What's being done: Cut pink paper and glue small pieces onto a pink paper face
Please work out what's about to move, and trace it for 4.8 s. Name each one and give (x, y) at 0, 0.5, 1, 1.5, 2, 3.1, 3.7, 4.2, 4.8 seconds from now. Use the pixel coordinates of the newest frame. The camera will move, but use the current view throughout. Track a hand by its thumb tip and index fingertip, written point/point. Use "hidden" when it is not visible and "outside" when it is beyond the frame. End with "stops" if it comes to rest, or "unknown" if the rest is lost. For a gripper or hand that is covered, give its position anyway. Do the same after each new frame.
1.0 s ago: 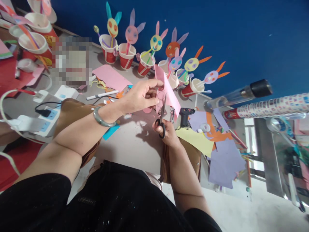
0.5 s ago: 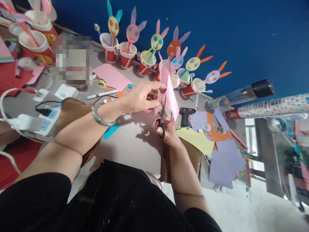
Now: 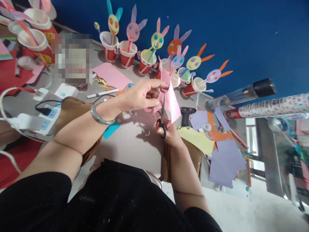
large pink paper sheet: (169, 97) (169, 97) (170, 95) (170, 95) (167, 92) (172, 94) (172, 93) (178, 95) (178, 94)
left hand: (157, 104)/(169, 93) (157, 105)/(172, 94) (163, 108)/(170, 100) (165, 109)/(169, 100) (166, 103)/(168, 95) (172, 103)/(170, 95) (168, 103)/(170, 94) (166, 105)/(171, 94) (165, 106)/(172, 93)

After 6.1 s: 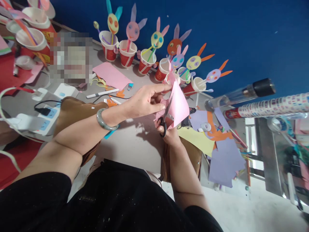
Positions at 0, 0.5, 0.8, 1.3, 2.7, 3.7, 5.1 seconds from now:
large pink paper sheet: (177, 102) (178, 101) (179, 101) (181, 100) (170, 83) (168, 93) (167, 91)
left hand: (163, 107)/(174, 92) (162, 107)/(176, 93) (161, 107)/(178, 92) (161, 106)/(176, 94) (164, 92)/(168, 84) (162, 99)/(171, 91) (157, 101)/(170, 95)

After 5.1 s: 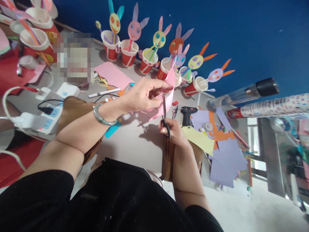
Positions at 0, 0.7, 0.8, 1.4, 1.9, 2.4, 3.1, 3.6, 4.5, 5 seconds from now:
black-handled scissors: (165, 116) (179, 111) (179, 114) (244, 129) (221, 123) (181, 112) (195, 114) (191, 114) (169, 115) (169, 114)
large pink paper sheet: (169, 90) (184, 85) (185, 86) (266, 80) (225, 134) stops
small pink paper cutout: hidden (159, 109) (157, 111) (154, 101) (151, 102) (159, 116) (171, 105) (166, 108) (168, 100) (167, 100)
left hand: (159, 100)/(172, 94) (155, 105)/(169, 97) (154, 110)/(168, 103) (154, 104)/(164, 96) (159, 102)/(166, 94) (165, 118)/(170, 108) (160, 106)/(160, 101) (178, 116)/(167, 114) (173, 103)/(162, 106) (174, 103)/(163, 107)
right hand: (159, 130)/(162, 131) (164, 116)/(167, 123) (163, 115)/(171, 122) (219, 119)/(220, 126) (219, 112)/(206, 115) (163, 114)/(165, 116) (178, 110)/(180, 114) (172, 112)/(173, 116) (159, 124)/(157, 116) (159, 122)/(158, 121)

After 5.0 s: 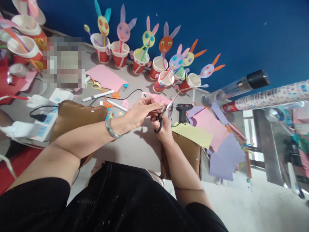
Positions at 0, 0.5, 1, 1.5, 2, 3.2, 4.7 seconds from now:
small pink paper cutout: (160, 99) (160, 99) (160, 98) (159, 97) (158, 96) (158, 93) (160, 91)

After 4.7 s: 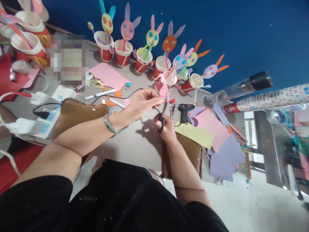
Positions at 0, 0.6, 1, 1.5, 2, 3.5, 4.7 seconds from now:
small pink paper cutout: (164, 91) (164, 92) (165, 92) (165, 93) (166, 94) (168, 94) (169, 94)

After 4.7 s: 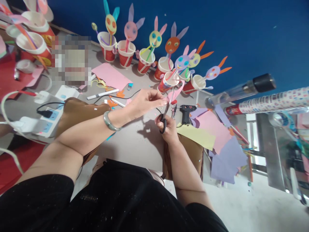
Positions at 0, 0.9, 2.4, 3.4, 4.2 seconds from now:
small pink paper cutout: (172, 95) (170, 98) (169, 99) (171, 101) (170, 104)
left hand: (174, 103)/(163, 103) (163, 103)/(159, 105) (162, 104)/(159, 105) (161, 105)/(159, 106) (164, 102)/(158, 104)

